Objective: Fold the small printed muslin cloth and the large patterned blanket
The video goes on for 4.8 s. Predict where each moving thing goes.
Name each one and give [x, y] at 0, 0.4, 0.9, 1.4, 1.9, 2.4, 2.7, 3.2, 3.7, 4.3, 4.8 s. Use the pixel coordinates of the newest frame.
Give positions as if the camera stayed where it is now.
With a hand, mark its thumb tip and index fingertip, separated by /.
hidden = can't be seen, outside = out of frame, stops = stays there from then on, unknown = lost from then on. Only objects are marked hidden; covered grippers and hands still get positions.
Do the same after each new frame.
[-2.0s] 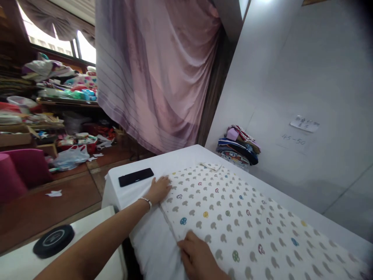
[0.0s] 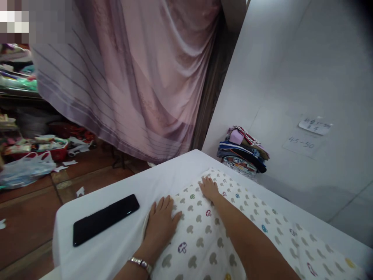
white mushroom-print muslin blanket: [283, 250] [281, 252] [271, 246] [269, 246] [267, 244] [271, 247] [268, 243] [270, 242] stops
left hand: [179, 212]/[173, 200] [162, 203]/[164, 199] [160, 207]/[161, 208] [166, 202]/[164, 208] [161, 203]/[159, 208] stops
right hand: [202, 184]/[201, 180] [197, 182]/[199, 176] [194, 186]/[191, 180] [192, 188]/[187, 189] [188, 187]/[184, 188] [181, 190]/[176, 191] [195, 183]/[190, 184] [199, 178]/[196, 178] [200, 178]/[196, 176] [204, 177]/[204, 177] [204, 177]/[204, 175]

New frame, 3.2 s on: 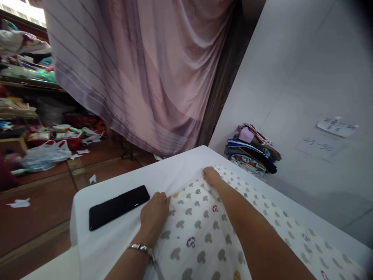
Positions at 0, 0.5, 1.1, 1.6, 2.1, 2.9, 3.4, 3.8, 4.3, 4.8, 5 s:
white mushroom-print muslin blanket: [283, 246] [281, 245] [282, 245] [281, 243] [280, 241] [278, 238] [281, 240] [280, 239] [278, 238] [273, 230] [279, 239]
right hand: [206, 175]/[203, 174] [208, 174]/[203, 172] [211, 174]/[211, 173] [211, 174]/[211, 172] [213, 174]/[210, 174] [212, 172]/[209, 171] [214, 171]/[213, 166] [211, 173]/[212, 171] [210, 172]/[211, 170] [192, 182]/[195, 176] [191, 188]/[195, 178]

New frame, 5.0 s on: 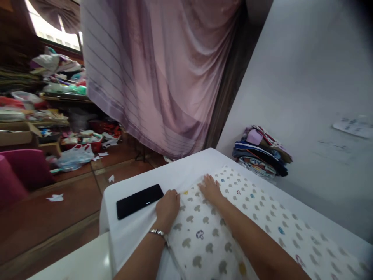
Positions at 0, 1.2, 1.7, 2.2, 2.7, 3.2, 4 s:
white mushroom-print muslin blanket: [286, 238] outside outside outside outside outside outside
left hand: [177, 193]/[176, 197] [177, 216]/[172, 212] [170, 227]/[166, 212] outside outside outside unknown
right hand: [199, 186]/[203, 178] outside outside outside outside unknown

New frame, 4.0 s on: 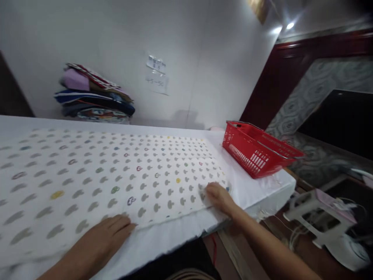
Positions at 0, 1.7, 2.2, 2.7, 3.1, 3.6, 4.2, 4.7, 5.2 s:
white mushroom-print muslin blanket: [124, 165] [133, 160] [133, 160] [136, 160] [134, 159] [134, 160] [133, 160] [132, 161] [136, 172]
right hand: [208, 193]/[205, 195] [232, 191]/[225, 191] [234, 196]/[228, 197] [229, 174]/[224, 174] [230, 193]/[226, 195] [235, 198]/[229, 197] [235, 196]/[230, 196] [229, 197]/[223, 195] [229, 198]/[223, 198]

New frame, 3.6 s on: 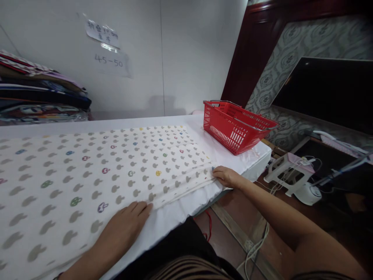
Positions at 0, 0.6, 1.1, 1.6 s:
white mushroom-print muslin blanket: [87, 165] [86, 166] [85, 167] [97, 179]
left hand: [141, 216]/[152, 209] [144, 215]/[154, 209] [147, 213]/[164, 200] [154, 216]/[166, 207]

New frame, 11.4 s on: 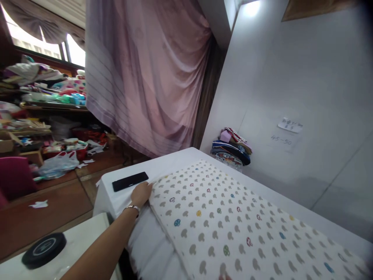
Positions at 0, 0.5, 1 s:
white mushroom-print muslin blanket: [242, 213] [254, 239] [249, 229]

